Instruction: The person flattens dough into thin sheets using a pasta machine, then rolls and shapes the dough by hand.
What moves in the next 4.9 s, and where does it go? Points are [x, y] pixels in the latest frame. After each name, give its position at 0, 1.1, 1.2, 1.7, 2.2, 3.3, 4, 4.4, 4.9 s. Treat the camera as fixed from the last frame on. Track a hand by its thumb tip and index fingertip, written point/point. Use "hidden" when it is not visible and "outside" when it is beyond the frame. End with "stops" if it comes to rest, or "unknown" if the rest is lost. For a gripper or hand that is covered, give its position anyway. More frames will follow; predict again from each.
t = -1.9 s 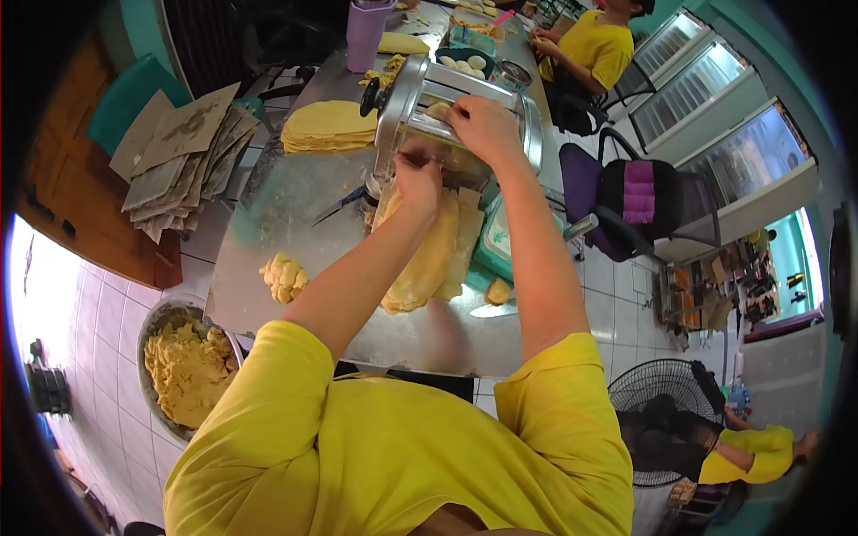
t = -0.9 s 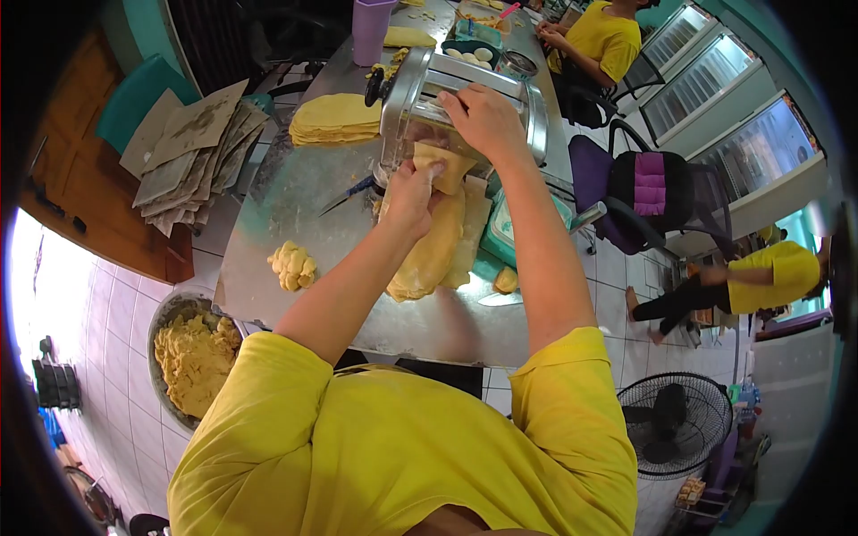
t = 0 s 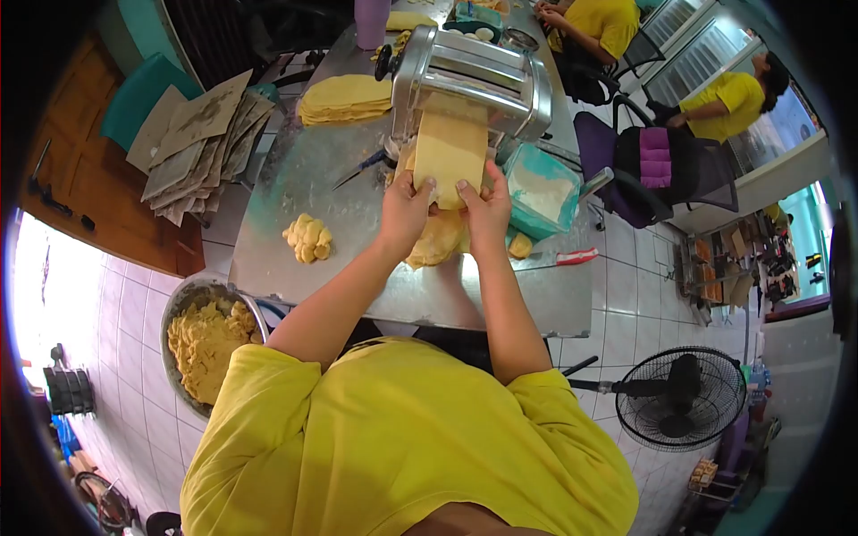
thin yellow dough sheet: [450, 155] [437, 197] stops
small yellow dough piece: [520, 245] [523, 243] [522, 240] [420, 229] [354, 220] [363, 202] [446, 264] [466, 262] [530, 196]
left hand: [430, 180]/[434, 173] [423, 247]/[422, 212] [423, 246]/[422, 211] [420, 245]/[416, 224] [324, 246]/[310, 206] [359, 209]/[365, 203] [449, 268]/[443, 223] [458, 264]/[452, 258] [464, 225]/[462, 204]
right hand: [461, 182]/[479, 164] [512, 245]/[527, 243] [512, 245]/[525, 242] [420, 231]/[416, 221] [355, 213]/[350, 205] [370, 209]/[366, 191] [443, 259]/[437, 248] [473, 256]/[471, 249] [528, 210]/[528, 202]

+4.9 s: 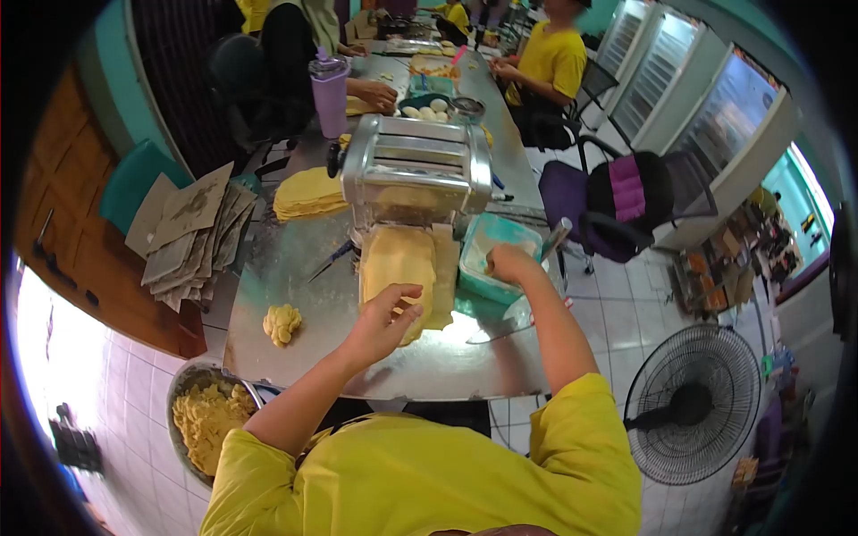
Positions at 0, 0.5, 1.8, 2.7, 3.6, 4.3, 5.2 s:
small yellow dough piece: [493, 263] [444, 142] [414, 157] [394, 161] [397, 223] [400, 233] [401, 249]
left hand: [418, 307]/[416, 287] [430, 152]/[431, 117] [402, 160]/[409, 149] [411, 223]/[410, 204] [393, 202]/[393, 193] [394, 235]/[395, 223] [389, 287]/[387, 275]
right hand: [494, 277]/[494, 269] [452, 140]/[454, 130] [415, 163]/[414, 157] [406, 157]/[409, 157] [398, 164]/[402, 165] [402, 162]/[407, 163] [412, 288]/[427, 261]

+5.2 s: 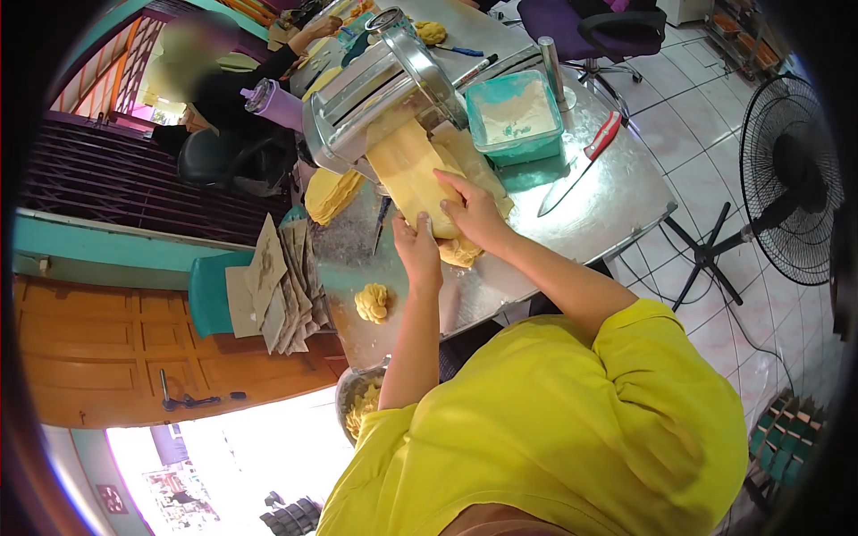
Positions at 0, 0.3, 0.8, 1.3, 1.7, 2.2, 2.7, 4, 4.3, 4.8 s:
small yellow dough piece: [416, 174] [423, 185] [435, 198] [435, 202] [435, 202] [435, 202] [435, 202] [440, 195] stops
stack of oval dough sheets: [459, 245] [459, 245] [459, 245] [459, 245] [459, 245] [459, 245] [459, 245] [438, 202] stops
left hand: [424, 214]/[418, 204] [433, 229]/[418, 217] [454, 253]/[414, 234] [366, 166]/[348, 159] [376, 155]/[369, 147] [374, 153]/[372, 149] [439, 252]/[415, 246] [460, 238]/[431, 242] [466, 240]/[439, 244] [457, 226]/[438, 227]
right hand: [443, 201]/[439, 168] [456, 216]/[446, 193] [472, 247]/[468, 228] [371, 85]/[369, 61] [397, 68]/[397, 39] stops

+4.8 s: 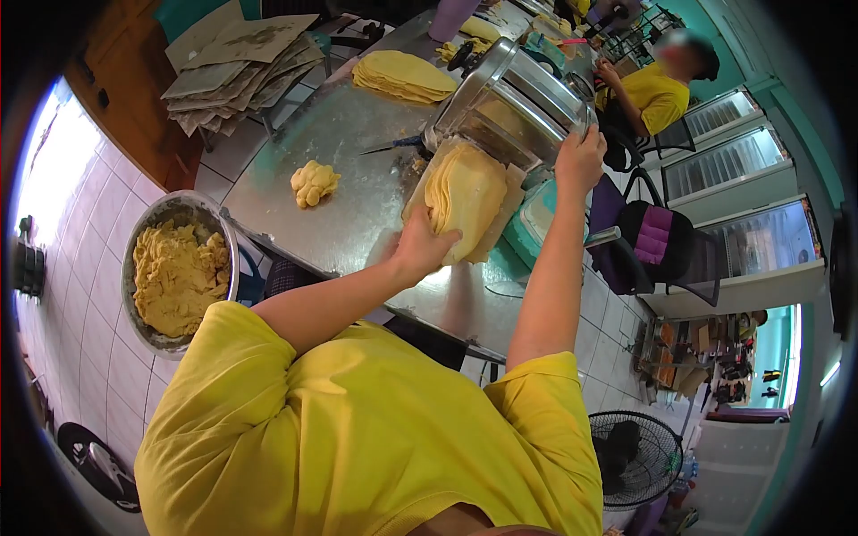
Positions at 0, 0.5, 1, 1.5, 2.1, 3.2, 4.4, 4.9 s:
small yellow dough piece: [469, 197] [466, 184] [412, 92] [348, 108] [341, 107] stops
stack of oval dough sheets: [464, 201] [462, 186] [406, 101] [345, 114] [338, 112] stops
small blue-handled knife: [394, 145] [394, 145] [394, 145] [394, 145] [394, 145] [381, 194] [396, 192] [396, 192]
left hand: [459, 234]/[437, 213] [454, 183]/[432, 167] [415, 65]/[418, 61] [321, 96]/[312, 81] [388, 114]/[401, 94] [399, 185]/[403, 162] [373, 238]/[373, 214] [377, 241]/[378, 217]
right hand: [578, 132]/[596, 124] [577, 133]/[595, 125] [577, 134]/[595, 125] [577, 136]/[594, 127] [579, 136]/[597, 127] [577, 143]/[602, 139] [566, 111]/[573, 102] [580, 126]/[583, 126]

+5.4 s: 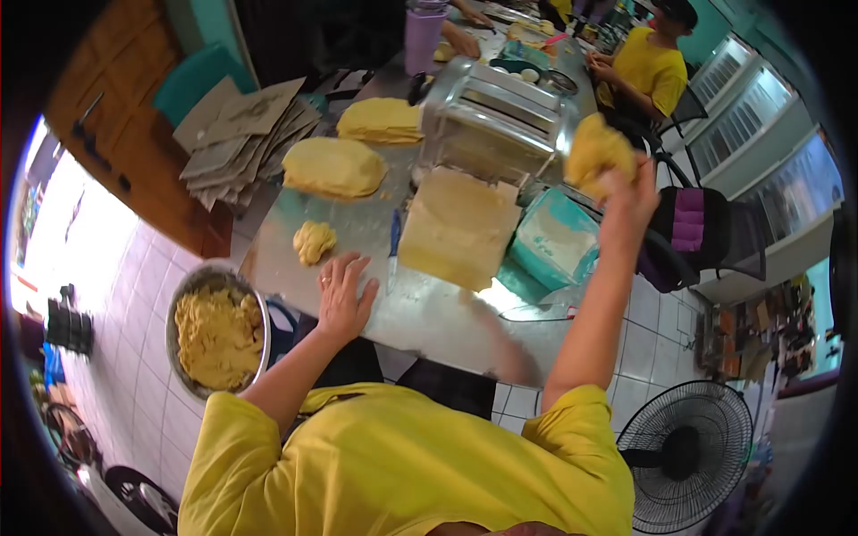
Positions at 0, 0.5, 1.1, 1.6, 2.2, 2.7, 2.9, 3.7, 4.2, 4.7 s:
lumpy clump of dough scraps: [314, 241] [314, 241] [314, 241] [303, 244] [304, 242] [306, 240] [306, 240] [298, 236] [309, 253] [324, 206]
round yellow dough lump: [599, 157] [327, 275] [310, 271] [317, 273] [320, 272] [323, 272] [322, 273] [318, 275] [331, 260] [331, 260]
ragged handful of dough: hidden hidden hidden hidden [235, 350] [261, 340] [262, 341] [240, 342] [264, 313] [301, 273]
left hand: [372, 284]/[365, 258] [338, 284]/[322, 253] [245, 289]/[223, 273] [253, 352]/[254, 362] [230, 351]/[226, 344] [252, 357]/[261, 334] [256, 350]/[261, 334] [236, 324]/[232, 317] [315, 259]/[308, 207] [330, 220]/[320, 198]
right hand: [608, 168]/[613, 155] [329, 276]/[344, 238] [290, 254]/[291, 238] [286, 254]/[284, 235] [287, 247]/[288, 231] [288, 247]/[290, 231] [288, 244]/[289, 229] [284, 249]/[296, 232] [298, 230]/[312, 222] [313, 194]/[322, 203]

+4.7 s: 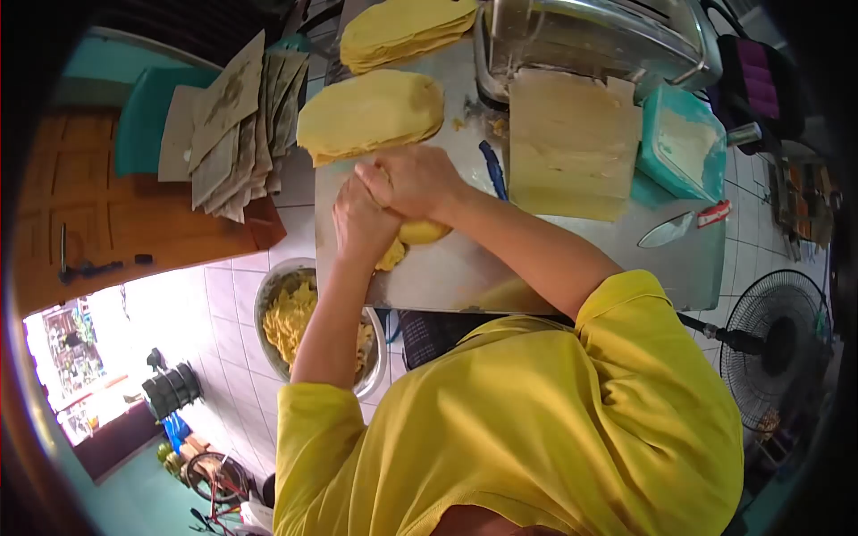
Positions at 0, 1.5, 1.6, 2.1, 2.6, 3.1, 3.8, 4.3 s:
lumpy clump of dough scraps: [383, 176] [394, 200] [399, 224] [417, 231] [393, 209] [399, 226] [394, 233] [413, 233]
round yellow dough lump: [424, 229] [424, 229] [433, 241] [445, 256] [424, 230] [420, 232] hidden hidden
left hand: [401, 189]/[373, 166] [381, 216]/[373, 186] [389, 231]/[378, 190] [407, 258]/[402, 220] [389, 229]/[374, 187] [401, 258]/[375, 202] [397, 258]/[373, 205] [415, 213]/[390, 191]
right hand: [364, 174]/[380, 173] [411, 193]/[391, 175] [422, 218]/[395, 201] [440, 249]/[415, 213] [419, 210]/[398, 190] [427, 236]/[388, 190] [423, 229]/[405, 206] [378, 187]/[400, 179]

